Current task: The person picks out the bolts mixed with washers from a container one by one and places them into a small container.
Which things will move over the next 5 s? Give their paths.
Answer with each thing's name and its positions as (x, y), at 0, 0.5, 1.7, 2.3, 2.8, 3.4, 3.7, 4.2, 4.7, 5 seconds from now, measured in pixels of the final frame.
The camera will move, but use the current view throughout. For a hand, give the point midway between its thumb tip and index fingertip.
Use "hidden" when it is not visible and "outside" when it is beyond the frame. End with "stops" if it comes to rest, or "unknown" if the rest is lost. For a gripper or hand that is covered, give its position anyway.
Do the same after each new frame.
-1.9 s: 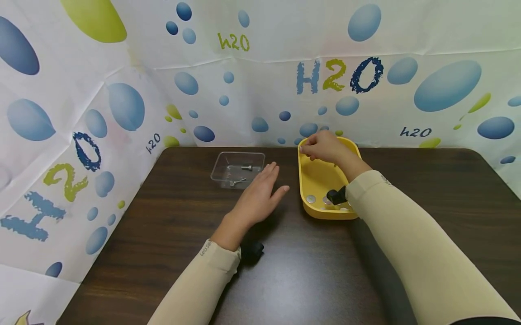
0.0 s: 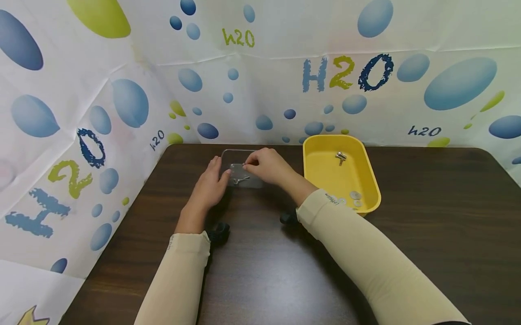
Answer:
small silver bolt: (341, 162) (341, 162) (341, 162) (341, 162) hidden hidden hidden hidden hidden (329, 167)
right hand: (237, 168) (237, 176) (236, 175) (248, 156) (285, 136) (320, 147) (323, 153) (325, 162) (321, 164) (321, 165)

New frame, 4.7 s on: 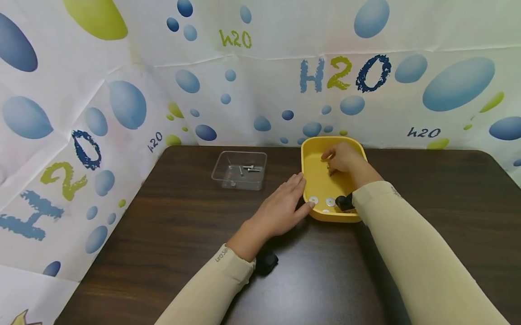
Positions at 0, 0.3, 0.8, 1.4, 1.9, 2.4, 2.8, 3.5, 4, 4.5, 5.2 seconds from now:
small silver bolt: hidden (327, 168) (323, 171) (318, 171) (318, 168) (314, 160) (310, 158) (308, 150) (297, 139) (271, 137) (241, 154)
right hand: (319, 165) (319, 166) (318, 167) (313, 170) (316, 170) (309, 160) (302, 159) (303, 151) (290, 141) (265, 140) (235, 157)

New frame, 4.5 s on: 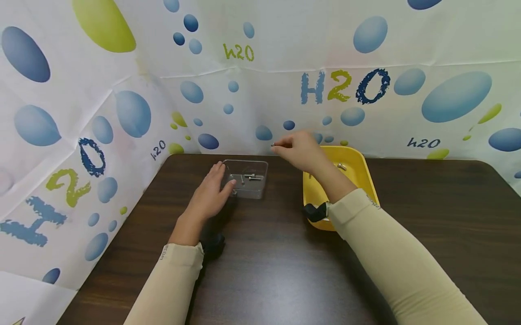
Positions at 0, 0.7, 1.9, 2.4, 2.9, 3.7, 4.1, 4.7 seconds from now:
small silver bolt: (273, 145) (243, 162) (233, 181) (233, 182) (237, 181) hidden hidden hidden
right hand: (266, 149) (236, 165) (226, 183) (226, 184) (233, 173) (304, 139) (325, 134) (324, 138)

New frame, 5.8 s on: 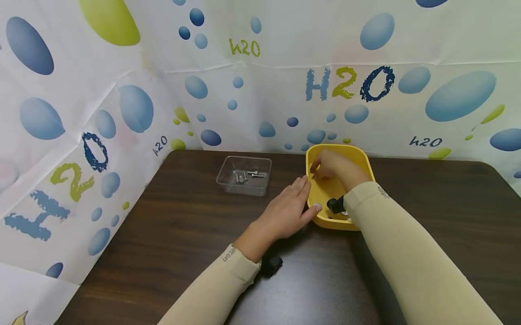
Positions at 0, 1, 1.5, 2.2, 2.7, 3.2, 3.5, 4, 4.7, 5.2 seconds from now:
short dark metal bolt: (313, 174) (314, 170) (317, 170) (309, 145) (273, 150) (244, 166) (241, 173) (238, 179) stops
right hand: (308, 175) (307, 173) (313, 172) (302, 149) (269, 151) (239, 167) (235, 172) (231, 180) stops

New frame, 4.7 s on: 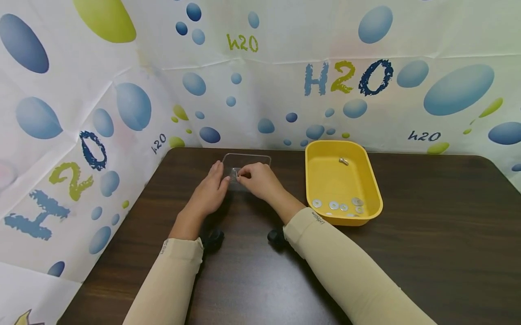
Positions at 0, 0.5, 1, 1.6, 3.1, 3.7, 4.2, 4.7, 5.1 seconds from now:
right hand: (231, 177) (231, 177) (231, 177) (231, 177) (233, 173) (259, 145) (303, 131) (327, 145) (329, 153)

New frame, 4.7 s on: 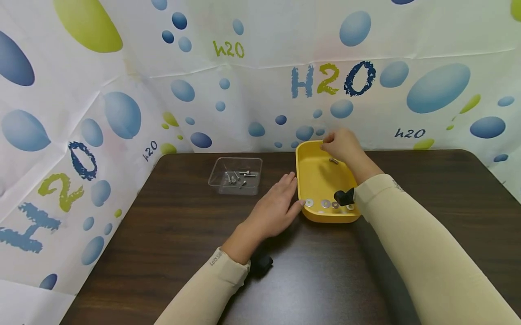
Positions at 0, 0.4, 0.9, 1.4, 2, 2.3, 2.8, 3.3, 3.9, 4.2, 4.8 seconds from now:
thick silver bolt: (334, 161) (330, 163) (326, 166) (321, 169) (320, 169) (320, 169) (318, 168) (311, 162) (314, 160) (309, 157) (301, 148)
right hand: (316, 145) (319, 153) (318, 163) (318, 170) (316, 167) (315, 169) (315, 170) (305, 162) (308, 159) (303, 157) (295, 149)

